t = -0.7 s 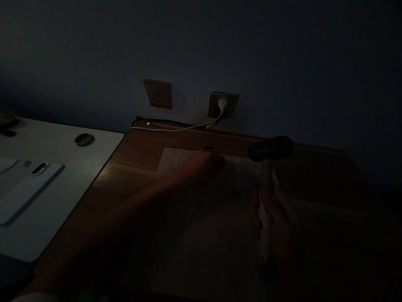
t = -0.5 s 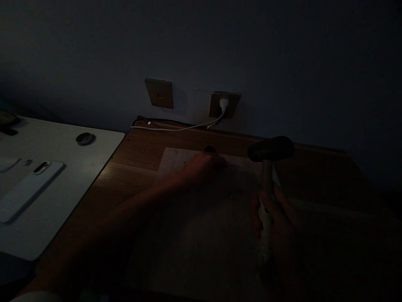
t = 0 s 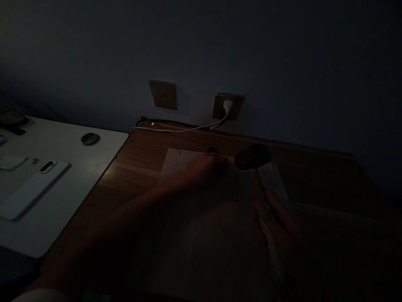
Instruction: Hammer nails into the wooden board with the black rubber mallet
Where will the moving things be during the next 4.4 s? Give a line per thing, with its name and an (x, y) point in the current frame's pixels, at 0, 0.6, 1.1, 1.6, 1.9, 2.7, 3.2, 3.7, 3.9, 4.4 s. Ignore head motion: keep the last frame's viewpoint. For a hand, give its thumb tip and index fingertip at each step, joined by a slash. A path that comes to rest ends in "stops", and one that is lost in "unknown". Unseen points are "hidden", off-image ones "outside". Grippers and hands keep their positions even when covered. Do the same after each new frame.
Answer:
black rubber mallet: (259, 186) (246, 191) (253, 190) (277, 186) hidden hidden (254, 193) (323, 197) (322, 195) (317, 193)
small metal nail: (236, 200) (236, 200) (239, 199) (241, 199) (242, 170) (235, 168) (235, 170) stops
small metal nail: hidden hidden hidden hidden hidden hidden hidden hidden (278, 197) (251, 170)
left hand: (222, 170)/(225, 170) (220, 171)/(229, 155) (221, 173)/(228, 159) (238, 201)/(237, 206) (235, 172)/(240, 174) (229, 170)/(239, 157) (229, 170)/(238, 156) (269, 197)/(264, 199) (270, 194)/(263, 197) (244, 171)/(247, 173)
right hand: (253, 197)/(247, 192) (242, 206)/(241, 192) (248, 202)/(245, 194) (267, 193)/(265, 201) unknown

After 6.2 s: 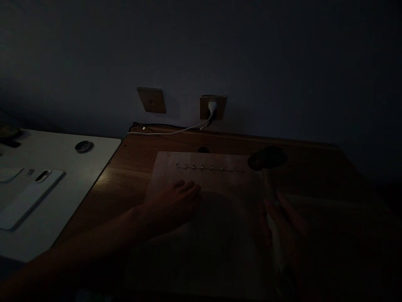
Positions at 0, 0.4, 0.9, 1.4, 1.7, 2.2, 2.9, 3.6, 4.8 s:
black rubber mallet: (268, 188) (273, 188) (273, 187) (270, 189) (271, 192) (267, 191) (265, 192) (283, 209) (282, 223)
wooden board: (203, 223) (203, 223) (203, 223) (203, 223) (203, 223) (203, 223) (203, 223) (203, 223) (243, 213)
small metal nail: hidden (228, 183) (247, 165) (246, 166) (247, 168) hidden hidden hidden (287, 174)
left hand: (193, 206)/(194, 205) (224, 191)/(226, 192) (241, 171)/(246, 172) (242, 170)/(247, 170) (242, 171)/(247, 167) (241, 171)/(248, 163) (241, 171)/(246, 163) (241, 176)/(246, 167) (187, 221)/(201, 212)
right hand: (258, 195)/(261, 201) (265, 194)/(267, 199) (268, 194)/(265, 193) (265, 195)/(260, 193) (265, 197)/(261, 197) (262, 200)/(259, 193) (260, 200)/(261, 191) (265, 216)/(260, 207) (319, 271)/(309, 252)

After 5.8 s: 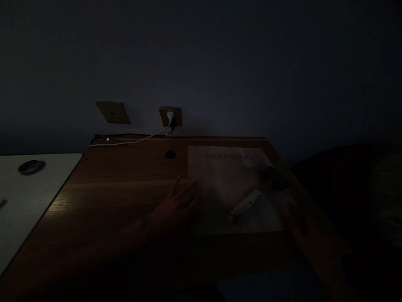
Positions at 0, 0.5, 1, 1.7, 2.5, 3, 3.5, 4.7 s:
black rubber mallet: (259, 190) (200, 198) stops
wooden board: (236, 185) (175, 198) stops
small metal nail: (209, 161) (200, 160) hidden hidden hidden hidden hidden hidden
left hand: (195, 214)/(203, 200) (107, 241)/(123, 222) (146, 156)/(150, 151) (142, 161)/(151, 163) (150, 161)/(152, 165) (147, 141)/(145, 142) (160, 165)/(161, 163) (157, 146)/(157, 154)
right hand: (286, 214)/(286, 206) (241, 224)/(239, 217) (209, 140)/(208, 142) (199, 160)/(199, 163) (192, 160)/(189, 161) (188, 136)/(188, 138) (181, 152)/(183, 157) (178, 162)/(176, 164)

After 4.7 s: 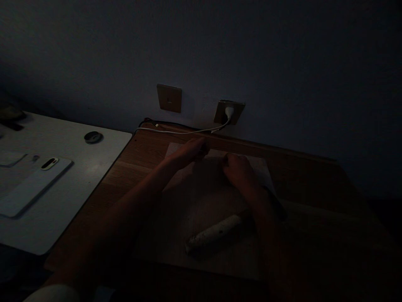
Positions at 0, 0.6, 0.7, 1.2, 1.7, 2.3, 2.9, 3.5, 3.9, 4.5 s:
black rubber mallet: (245, 215) (245, 215) (245, 215) (245, 215) (245, 215) (245, 215) (245, 214) (175, 202) (165, 202) (248, 228)
wooden board: (215, 206) (215, 206) (215, 206) (215, 206) (215, 206) (215, 206) (217, 207) (159, 194) (153, 194) (220, 214)
bunch of small metal nails: hidden hidden hidden hidden (224, 176) (216, 191) (215, 195) (157, 185) (146, 185) (223, 205)
left hand: (207, 142)/(206, 151) (214, 155)/(212, 160) (217, 149)/(216, 159) (230, 153)/(238, 161) (223, 180)/(222, 183) (210, 179)/(216, 172) (155, 218)/(157, 200) (84, 190)/(90, 190) (80, 190)/(85, 188) (150, 217)/(159, 208)
right hand: (223, 164)/(219, 165) (230, 151)/(232, 158) (229, 150)/(234, 157) (217, 148)/(218, 155) (236, 138)/(235, 143) (267, 133)/(265, 135) (289, 235)/(286, 226) (218, 236)/(218, 217) (208, 230)/(208, 218) (296, 243)/(297, 247)

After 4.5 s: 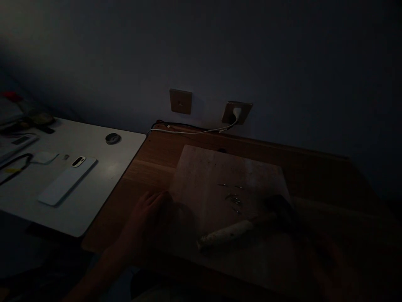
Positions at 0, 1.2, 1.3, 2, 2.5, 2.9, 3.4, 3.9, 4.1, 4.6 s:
black rubber mallet: (258, 221) (273, 209) (237, 184) (189, 177) (158, 173) (161, 170) (164, 167) (172, 160) (179, 162) (195, 165)
bunch of small metal nails: (234, 198) (242, 202) stops
left hand: (167, 209)/(173, 201) (234, 245)/(239, 233) (201, 218)/(203, 212) unknown

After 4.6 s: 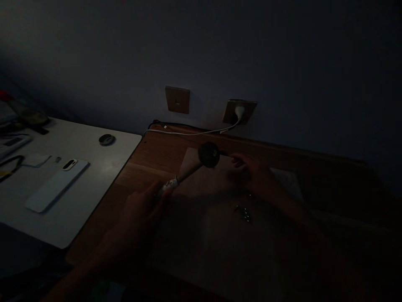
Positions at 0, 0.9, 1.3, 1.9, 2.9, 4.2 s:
black rubber mallet: (191, 171) (178, 167) (182, 166) (188, 169) (167, 174) (199, 173)
left hand: (170, 191)/(168, 199) (162, 188)/(160, 202) (165, 187)/(163, 201) (170, 189)/(167, 200) (150, 196)/(148, 208) (178, 190)/(174, 198)
right hand: (229, 173)/(226, 158) (207, 168)/(198, 151) (206, 167)/(199, 151) (248, 192)/(239, 185) (215, 168)/(206, 165) (238, 200)/(232, 199)

